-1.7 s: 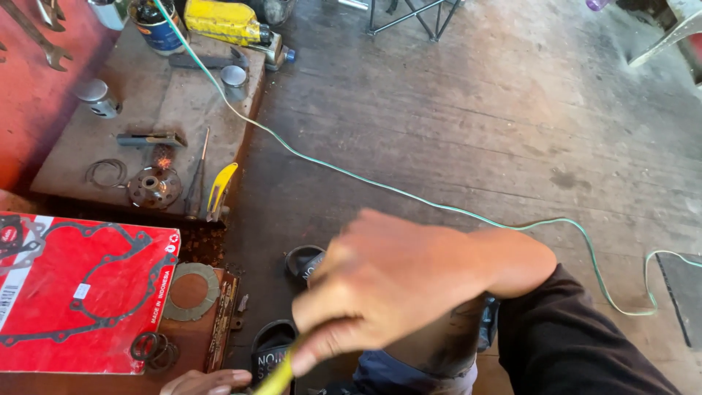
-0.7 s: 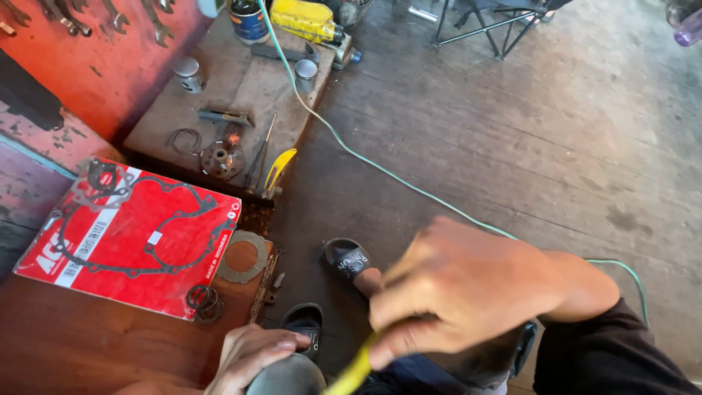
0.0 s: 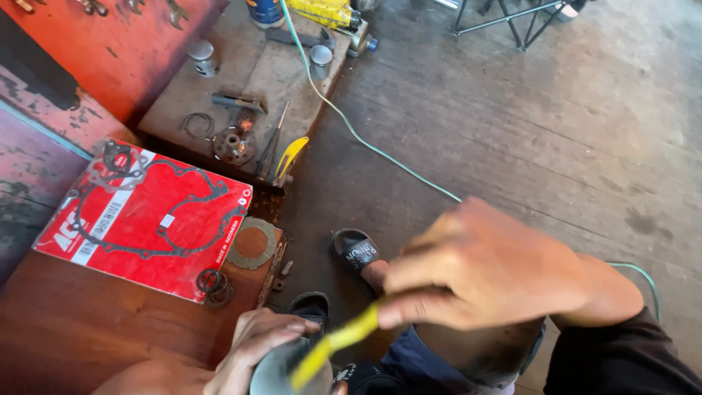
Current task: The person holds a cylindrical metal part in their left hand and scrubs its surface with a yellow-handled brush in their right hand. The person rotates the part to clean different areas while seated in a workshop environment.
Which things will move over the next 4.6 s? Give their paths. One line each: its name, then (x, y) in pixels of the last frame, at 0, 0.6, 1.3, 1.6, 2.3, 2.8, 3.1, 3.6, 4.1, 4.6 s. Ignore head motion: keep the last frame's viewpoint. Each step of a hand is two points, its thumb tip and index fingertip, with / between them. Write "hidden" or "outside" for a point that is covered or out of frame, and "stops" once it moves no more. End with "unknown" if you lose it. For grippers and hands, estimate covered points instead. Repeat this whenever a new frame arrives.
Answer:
cylindrical metal piston: (291, 371) (292, 373) (283, 378) (292, 375) (291, 367) (289, 368) (279, 361) (285, 367) (284, 382) (289, 392)
yellow-handled wire brush: (362, 326) (370, 352) (353, 349) (375, 369) (359, 323) (354, 337) (369, 357) (359, 334) (361, 310) (387, 289)
left hand: (346, 385)/(295, 325) (347, 372)/(303, 328) (338, 372)/(293, 328) (288, 377)/(300, 327) (339, 384)/(293, 323) (334, 388)/(296, 328) (299, 356)/(288, 328) (332, 385)/(296, 327) (338, 387)/(300, 326) (342, 383)/(293, 333)
right hand: (382, 325)/(391, 302) (386, 346)/(411, 322) (370, 348)/(391, 321) (383, 375)/(418, 334) (377, 321)/(392, 301) (373, 335)/(404, 310) (386, 357)/(416, 320) (375, 333)/(403, 306) (379, 307)/(397, 299) (402, 286)/(411, 280)

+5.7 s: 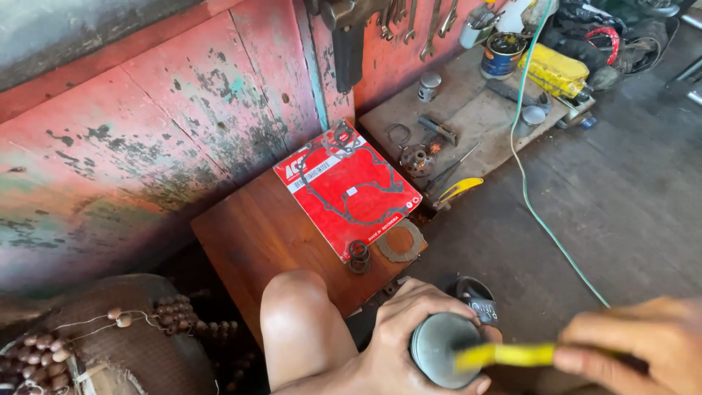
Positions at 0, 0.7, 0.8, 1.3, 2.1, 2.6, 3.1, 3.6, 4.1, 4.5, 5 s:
cylindrical metal piston: (446, 349) (450, 349) (449, 349) (451, 352) (452, 349) (455, 353) (453, 348) (457, 345) (461, 344) (457, 344) (418, 339)
yellow-handled wire brush: (537, 354) (534, 339) (531, 338) (527, 330) (534, 328) (534, 342) (530, 367) (523, 378) (519, 386) (529, 334) (521, 334)
left hand: (490, 381)/(470, 315) (494, 379)/(476, 316) (491, 379)/(471, 312) (495, 380)/(472, 310) (495, 374)/(469, 307) (501, 379)/(478, 315) (500, 373)/(478, 316) (498, 372)/(479, 315) (507, 374)/(485, 315) (508, 367)/(479, 312) (446, 382)/(441, 312)
right hand: (555, 354)/(560, 358) (553, 340)/(556, 345) (549, 340)/(549, 344) (551, 330)/(558, 335) (561, 328)/(563, 328) (561, 347)/(574, 353) (551, 374)/(566, 376) (541, 387)/(572, 389) outside/(570, 392) (549, 341)/(548, 327) (542, 337)/(593, 350)

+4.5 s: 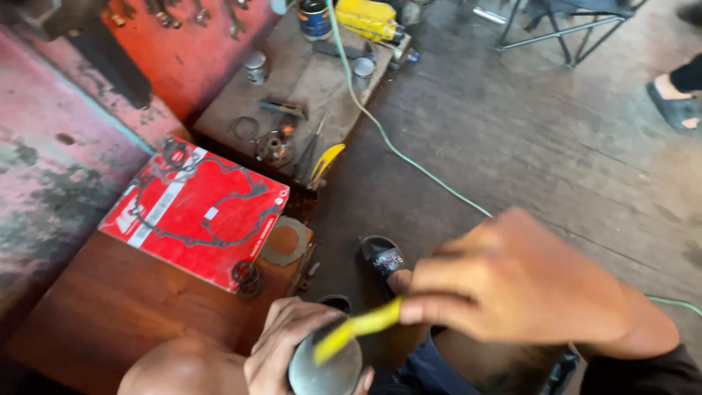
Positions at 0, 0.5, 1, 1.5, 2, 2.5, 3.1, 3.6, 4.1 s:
cylindrical metal piston: (325, 364) (315, 352) (310, 348) (313, 347) (317, 348) (316, 348) (316, 350) (313, 347) (307, 352)
yellow-handled wire brush: (386, 315) (378, 319) (387, 334) (384, 329) (402, 340) (412, 344) (407, 350) (394, 342) (386, 331)
left hand: (375, 363)/(341, 313) (358, 374)/(327, 313) (306, 340)/(319, 326) (313, 347)/(319, 324) (328, 349)/(320, 318) (309, 346)/(311, 318) (340, 348)/(319, 323) (301, 343)/(315, 322) (313, 356)/(316, 323)
right hand: (400, 317)/(402, 296) (395, 314)/(442, 297) (404, 333)/(451, 308) (399, 330)/(442, 308) (408, 349)/(455, 316) (418, 356)/(465, 321) (413, 365)/(451, 332) (401, 358)/(450, 323) (404, 333)/(442, 316)

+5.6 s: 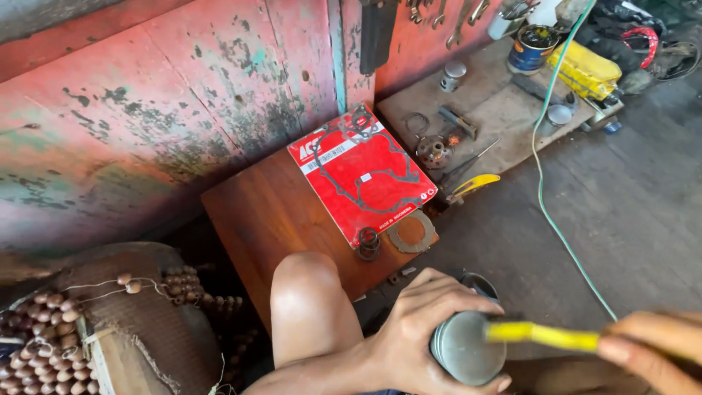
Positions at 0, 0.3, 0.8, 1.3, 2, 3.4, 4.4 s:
yellow-handled wire brush: (579, 341) (575, 342) (576, 351) (574, 337) (567, 358) (549, 377) (542, 385)
left hand: (511, 381)/(497, 311) (508, 381)/(496, 313) (511, 383)/(495, 314) (511, 379)/(497, 312) (517, 384)/(505, 319) (515, 384)/(500, 326) outside/(502, 318)
right hand: (608, 345)/(598, 345) (601, 351)/(594, 346) (600, 358)/(597, 347) (595, 339)/(595, 341) (587, 357)/(579, 365) (566, 377)/(577, 385) (561, 384)/(576, 388)

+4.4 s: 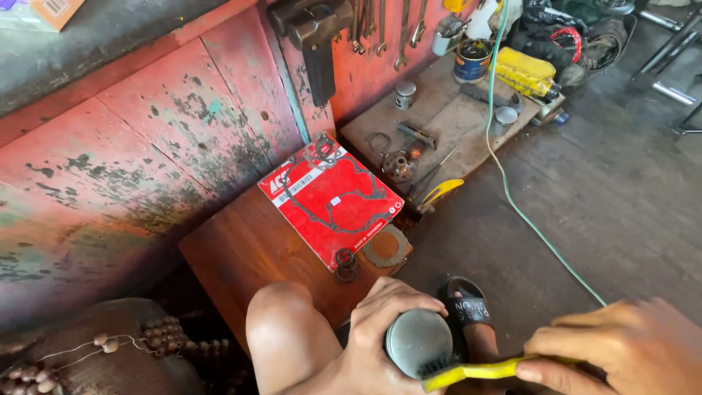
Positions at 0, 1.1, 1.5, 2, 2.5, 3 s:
yellow-handled wire brush: (507, 369) (509, 330) (509, 347) (511, 341) (511, 357) (508, 367)
left hand: (457, 379)/(439, 309) (456, 360)/(436, 305) (451, 356)/(435, 308) (452, 362)/(436, 308) (448, 374)/(436, 304) (446, 358)/(438, 306)
right hand: (521, 364)/(538, 366) (528, 331)/(523, 338) (523, 348)/(531, 352) (521, 344)/(528, 349) (517, 356)/(528, 364) (523, 364)/(519, 357)

